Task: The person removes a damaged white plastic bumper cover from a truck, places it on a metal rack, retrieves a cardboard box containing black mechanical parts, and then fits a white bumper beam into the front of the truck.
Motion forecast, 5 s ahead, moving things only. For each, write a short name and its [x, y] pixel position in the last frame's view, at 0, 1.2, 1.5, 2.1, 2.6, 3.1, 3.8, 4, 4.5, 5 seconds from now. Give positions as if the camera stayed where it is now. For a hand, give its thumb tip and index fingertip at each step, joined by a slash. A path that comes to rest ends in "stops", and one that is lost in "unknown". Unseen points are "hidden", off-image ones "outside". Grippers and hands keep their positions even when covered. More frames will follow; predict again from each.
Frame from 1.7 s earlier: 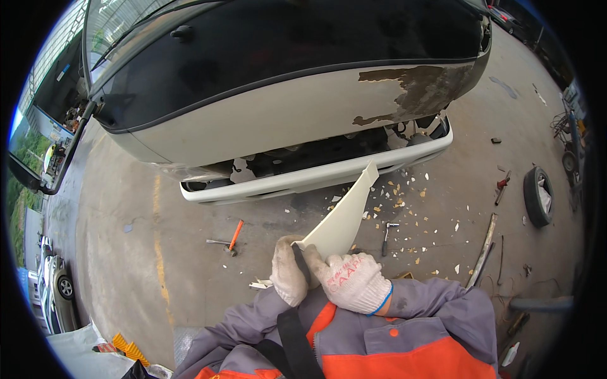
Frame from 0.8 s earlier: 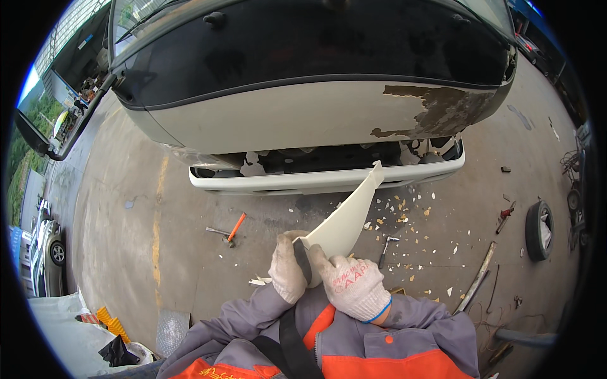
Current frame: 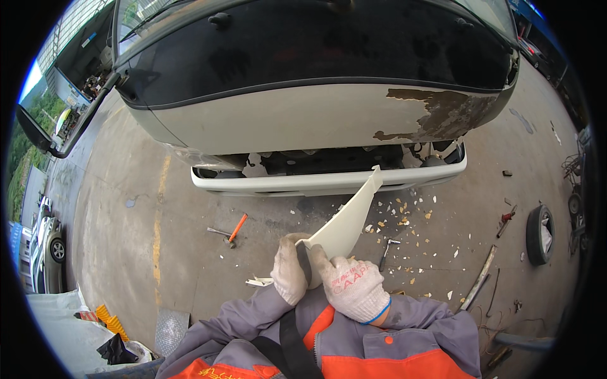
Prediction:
white curved plastic bumper cover: [338, 234] [303, 234] [316, 232] [324, 232] [340, 230] [323, 240] [326, 270] [330, 270] [329, 249] [339, 258]
left hand: [284, 240]/[306, 240] [263, 255]/[279, 248] [270, 251]/[282, 240] [268, 244]/[297, 238] [287, 235]/[308, 236] [269, 233]/[296, 235] [333, 291]/[323, 283] [336, 296]/[328, 288] [315, 254]/[310, 249] [329, 231]/[336, 226]
right hand: [331, 274]/[319, 247] [317, 275]/[292, 254] [322, 268]/[296, 248] [325, 270]/[309, 246] [332, 267]/[317, 243] [390, 237]/[384, 228] [378, 261]/[372, 238] [387, 257]/[377, 234] [399, 233]/[397, 212] [349, 249]/[354, 231]

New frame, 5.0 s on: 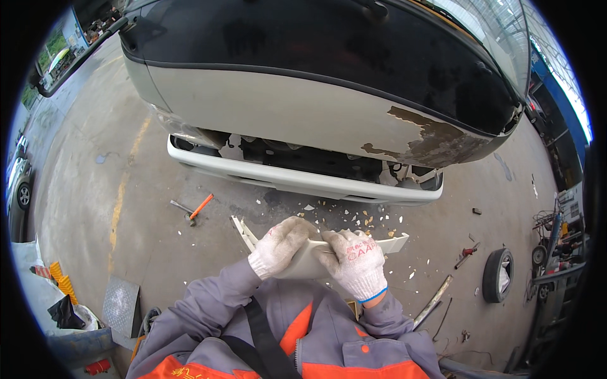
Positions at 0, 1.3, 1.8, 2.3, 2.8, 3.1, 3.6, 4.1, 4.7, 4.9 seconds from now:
white curved plastic bumper cover: [308, 262] [309, 279] [309, 281] [314, 279] [301, 248] [225, 247] [161, 238] [131, 244] [130, 307] [134, 327]
blue-handled screwdriver: hidden hidden hidden hidden [390, 241] hidden hidden hidden [158, 252] [143, 258]
left hand: [304, 232]/[311, 228] [302, 269]/[298, 257] [299, 270]/[295, 260] [302, 269]/[298, 266] [259, 244]/[260, 245] [186, 251]/[193, 250] [130, 253]/[141, 242] [132, 260]/[142, 253] [129, 309]/[129, 298] [141, 331]/[138, 317]
right hand: [321, 254]/[329, 237] [317, 258]/[320, 239] [318, 261]/[320, 241] [318, 259]/[322, 244] [337, 233]/[343, 216] [317, 243]/[317, 235] [248, 259]/[252, 250] [206, 265]/[200, 243] [158, 252]/[153, 248] [143, 260]/[138, 257]

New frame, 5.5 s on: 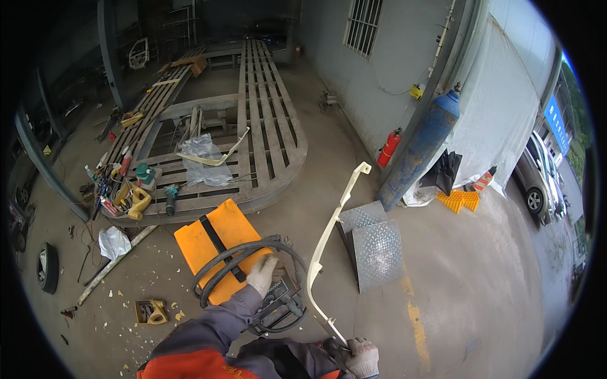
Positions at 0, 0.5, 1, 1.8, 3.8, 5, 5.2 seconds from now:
white curved plastic bumper cover: [315, 265] [375, 218] [318, 167] [266, 125] [270, 127] [264, 120] [264, 121]
left hand: [269, 258]/[272, 258] [228, 232]/[221, 234] [227, 245]/[216, 236] [222, 267]/[203, 272] [242, 270]/[205, 287] [244, 270]/[207, 289] [247, 269]/[211, 289]
right hand: [343, 347]/[349, 344] [405, 261]/[408, 261] [348, 193]/[353, 193] [287, 140]/[291, 142] [286, 132]/[290, 136] [270, 129]/[267, 134] [269, 132]/[266, 136]

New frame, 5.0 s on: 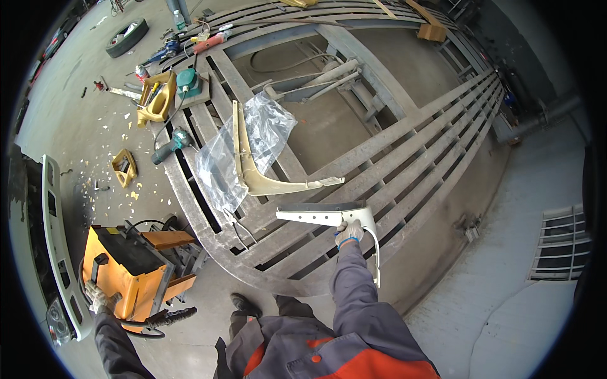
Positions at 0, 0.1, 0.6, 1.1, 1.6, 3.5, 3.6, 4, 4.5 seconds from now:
white curved plastic bumper cover: [358, 217] [356, 218] [351, 218] [327, 216] stops
blue-handled screwdriver: hidden hidden hidden hidden hidden [58, 271] [58, 267] [45, 207] hidden
left hand: [119, 299]/[87, 281] [120, 302]/[88, 284] [123, 300]/[89, 282] [125, 292]/[92, 281] [158, 361]/[140, 351] [90, 320]/[95, 322] [90, 317]/[94, 319] [67, 263]/[69, 265] [55, 215]/[57, 220]
right hand: [360, 220]/[350, 220] [355, 220]/[345, 220] [350, 224]/[341, 229] [305, 256]/[300, 262] [164, 303]/[167, 306] [56, 267]/[59, 267] [56, 262]/[59, 262] [43, 203]/[47, 203] [95, 204]/[100, 205]

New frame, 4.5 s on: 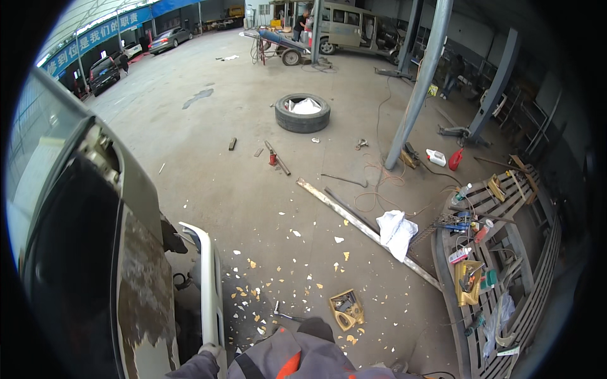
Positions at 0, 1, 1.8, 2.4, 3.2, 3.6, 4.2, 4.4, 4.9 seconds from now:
blue-handled screwdriver: hidden hidden hidden hidden [184, 80] [187, 71] [190, 62] [191, 59] hidden
left hand: [224, 346]/[218, 347] [220, 242]/[219, 253] [168, 156]/[167, 164] [158, 137]/[157, 143] [153, 112]/[153, 115] [153, 94]/[151, 98] [166, 79]/[164, 82] [166, 79]/[165, 82] [176, 61]/[175, 64]
right hand: [365, 364]/[368, 364] [282, 155]/[284, 158] [230, 125]/[231, 126] [192, 100]/[193, 101] [183, 81]/[183, 82] [188, 82]/[188, 83] [192, 68]/[192, 69] [191, 59]/[191, 61] [198, 64]/[199, 65]

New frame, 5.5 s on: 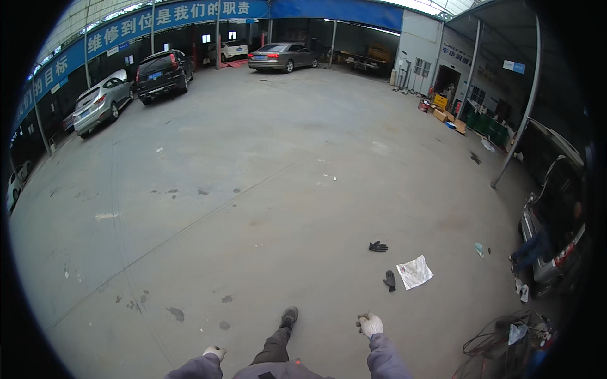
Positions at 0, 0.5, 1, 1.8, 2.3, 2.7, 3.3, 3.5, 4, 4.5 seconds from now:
blue-handled screwdriver: hidden hidden hidden [382, 214] [464, 179] [455, 187] [473, 186] [491, 165] [483, 170] [476, 174]
left hand: [225, 353]/[219, 354] [270, 229]/[267, 232] [337, 188]/[334, 190] [415, 166]/[414, 168] [419, 158]/[417, 157] [439, 159]/[437, 159] [454, 162]/[453, 162] [457, 160]/[456, 160] [463, 158]/[462, 158] [461, 152]/[460, 153]
right hand: [360, 321]/[357, 320] [366, 333]/[366, 337] [407, 210]/[405, 214] [379, 207]/[376, 208] [463, 179]/[463, 183] [455, 183]/[453, 187] [470, 185]/[469, 187] [488, 165]/[489, 166] [465, 170]/[464, 171] [474, 173]/[473, 174]

